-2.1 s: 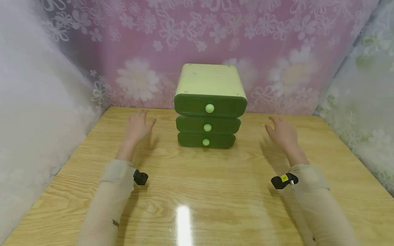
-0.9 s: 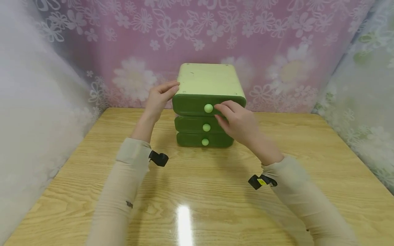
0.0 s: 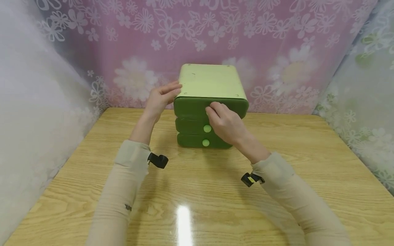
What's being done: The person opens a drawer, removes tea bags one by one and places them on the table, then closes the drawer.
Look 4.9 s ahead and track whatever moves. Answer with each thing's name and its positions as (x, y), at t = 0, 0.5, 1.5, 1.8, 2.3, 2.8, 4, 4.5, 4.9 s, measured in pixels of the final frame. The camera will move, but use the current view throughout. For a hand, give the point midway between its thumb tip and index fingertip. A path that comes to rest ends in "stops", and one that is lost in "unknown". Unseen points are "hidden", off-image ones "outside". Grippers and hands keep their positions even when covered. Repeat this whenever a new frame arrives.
green drawer with round knob: (211, 109) (212, 115) (213, 128) (213, 136) (212, 145) stops
red and black tea bag: hidden hidden (218, 120) (218, 120) (218, 120) (218, 120) (217, 135) (214, 134) (218, 130)
right hand: (212, 110) (212, 118) (214, 132) (213, 141) (213, 151) (213, 154) (225, 129) (228, 132) (229, 126)

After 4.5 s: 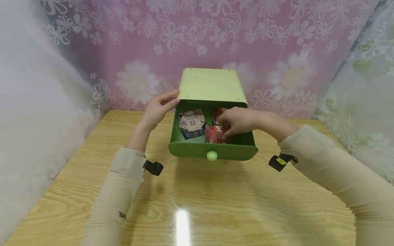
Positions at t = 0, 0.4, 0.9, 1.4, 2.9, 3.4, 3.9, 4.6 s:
red and black tea bag: (215, 136) (219, 133) (242, 108) (276, 106) (252, 129) hidden hidden hidden
right hand: (229, 134) (230, 129) (256, 101) (288, 101) (254, 131) unknown

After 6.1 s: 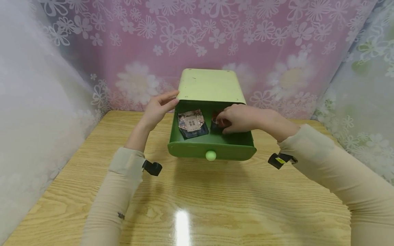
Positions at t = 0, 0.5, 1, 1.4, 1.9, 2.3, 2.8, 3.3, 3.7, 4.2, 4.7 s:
red and black tea bag: (219, 124) (226, 115) (230, 112) (241, 107) (276, 99) (281, 120) (275, 130) (263, 130) (263, 133) stops
right hand: (225, 128) (232, 117) (241, 110) (252, 107) (286, 101) (289, 120) (282, 129) (273, 129) (272, 135) (270, 139) (270, 138)

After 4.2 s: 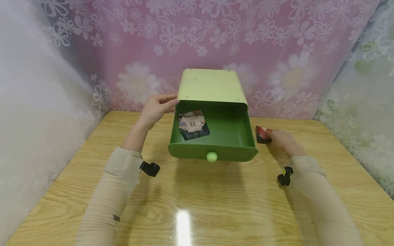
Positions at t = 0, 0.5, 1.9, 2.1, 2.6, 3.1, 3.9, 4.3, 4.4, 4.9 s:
beige and black tea bag: (193, 125) (193, 125) (193, 125) (193, 125) (193, 125) (192, 126) (196, 127) (199, 128) (200, 127) (207, 121)
right hand: (271, 139) (271, 138) (249, 116) (236, 118) (213, 124) (203, 127) (203, 132) (215, 131) (216, 131) (220, 123)

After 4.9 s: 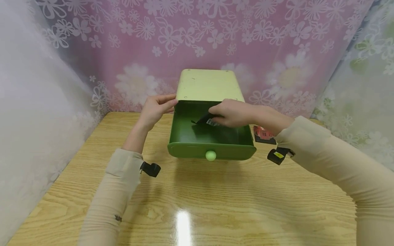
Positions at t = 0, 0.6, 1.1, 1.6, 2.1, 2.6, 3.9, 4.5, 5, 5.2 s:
beige and black tea bag: (206, 120) (213, 115) (239, 104) (281, 105) (290, 116) (287, 129) hidden (284, 136) stops
right hand: (218, 122) (226, 113) (250, 104) (290, 106) (302, 122) (297, 131) unknown

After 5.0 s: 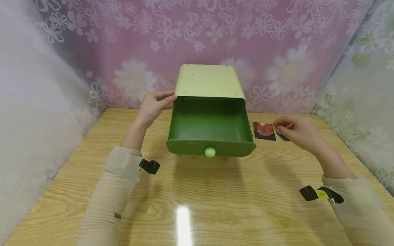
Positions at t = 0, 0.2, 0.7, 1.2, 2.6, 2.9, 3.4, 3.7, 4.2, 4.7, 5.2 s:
green drawer with round knob: (211, 146) (211, 146) (211, 146) (211, 146) (212, 121) (212, 116) (210, 109) stops
left hand: (181, 95) (181, 95) (181, 95) (181, 94) (181, 94) (181, 94) (181, 94) (181, 93) (181, 94) (178, 100) (184, 111)
right hand: (278, 126) (275, 125) (247, 145) (215, 152) (214, 125) (213, 119) (211, 112) stops

